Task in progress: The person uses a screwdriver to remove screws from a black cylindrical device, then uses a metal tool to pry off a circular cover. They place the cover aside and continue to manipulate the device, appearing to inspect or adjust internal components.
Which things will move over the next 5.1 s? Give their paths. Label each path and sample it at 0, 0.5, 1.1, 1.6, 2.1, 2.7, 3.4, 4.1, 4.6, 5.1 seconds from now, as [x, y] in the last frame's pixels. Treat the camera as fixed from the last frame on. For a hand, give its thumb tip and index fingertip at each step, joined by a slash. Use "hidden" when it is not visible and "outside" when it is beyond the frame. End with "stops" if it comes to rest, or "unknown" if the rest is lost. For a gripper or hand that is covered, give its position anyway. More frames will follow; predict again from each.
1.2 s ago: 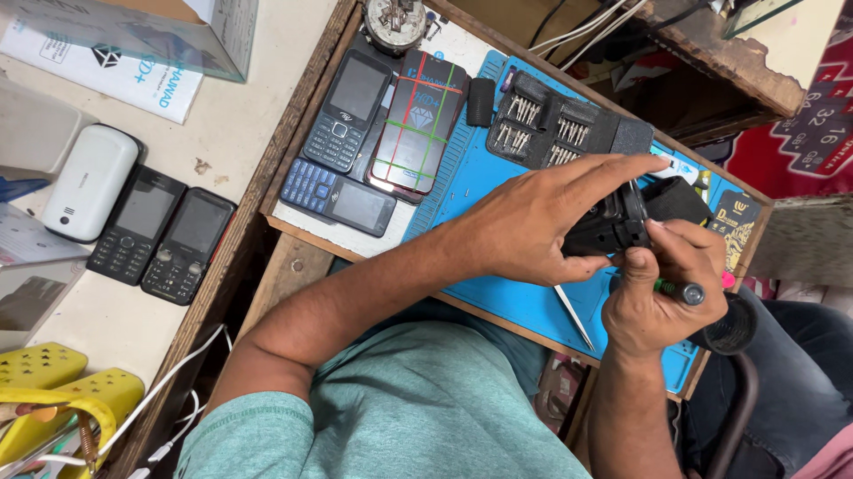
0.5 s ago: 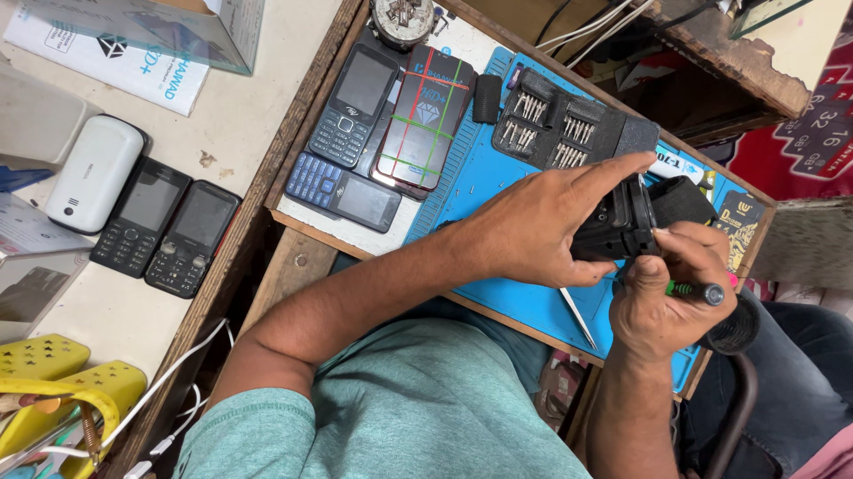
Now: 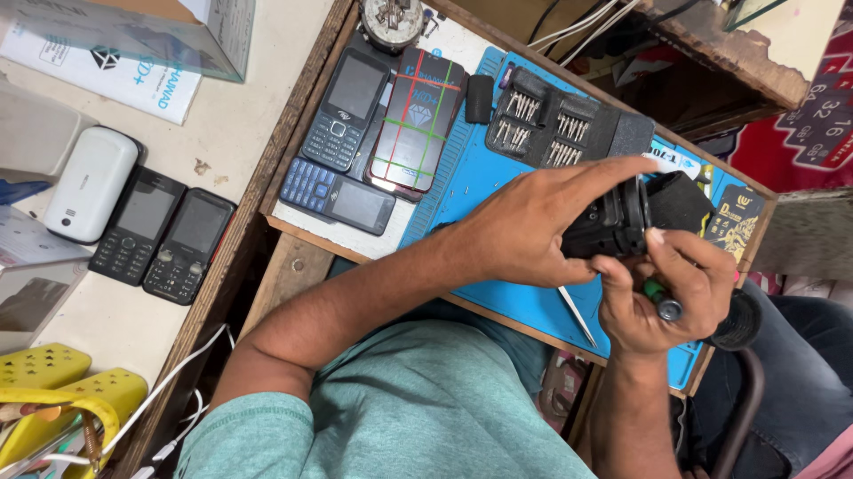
black cylindrical camera lens device: [610, 222] [608, 231] [608, 256] [598, 259] [603, 282] [612, 279] [615, 289] [616, 296] stops
green and black screwdriver: [656, 293] [653, 300] [666, 317] [647, 337] [725, 311] [740, 339] [717, 327] [775, 359] [781, 355] [798, 359]
left hand: [607, 270]/[652, 160] [606, 272]/[637, 184] [614, 303]/[650, 216] [622, 320]/[646, 204] [601, 337]/[637, 236] [609, 337]/[646, 244] [610, 343]/[656, 251] [613, 352]/[655, 264] stops
right hand: [598, 259]/[648, 241] [590, 260]/[646, 247] [618, 295]/[650, 265] [598, 288]/[625, 285] [773, 309]/[691, 275] [732, 355]/[724, 312] [705, 348]/[712, 313] [717, 374]/outside [743, 389]/outside [744, 389]/outside

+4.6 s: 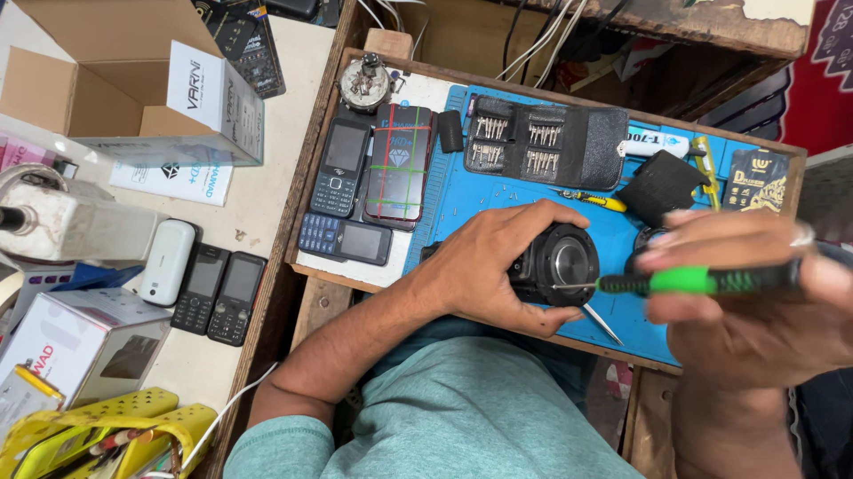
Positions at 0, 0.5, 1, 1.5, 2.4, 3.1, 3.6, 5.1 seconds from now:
black cylindrical camera lens device: [557, 265] [559, 265] [561, 264] [563, 267] [545, 276] [535, 238] [471, 237] [497, 267]
green and black screwdriver: [677, 281] [686, 280] [686, 283] [691, 278] [657, 298] [732, 280] hidden hidden
metal tweezers: [601, 323] [601, 323] [601, 323] [601, 323] [601, 323] [601, 323] [577, 277] [509, 197]
left hand: [567, 317]/[581, 230] [572, 320]/[585, 230] [571, 317]/[586, 230] [575, 320]/[588, 230] [555, 330]/[571, 236] [546, 294]/[548, 196] [496, 301]/[478, 184] [503, 326]/[505, 225]
right hand: [653, 321]/[772, 249] [646, 319]/[772, 239] [686, 299]/[744, 249] [696, 307]/[721, 266] [623, 328]/[781, 297] [682, 239]/[733, 197] [563, 288]/[585, 262] [515, 207]/[516, 195]

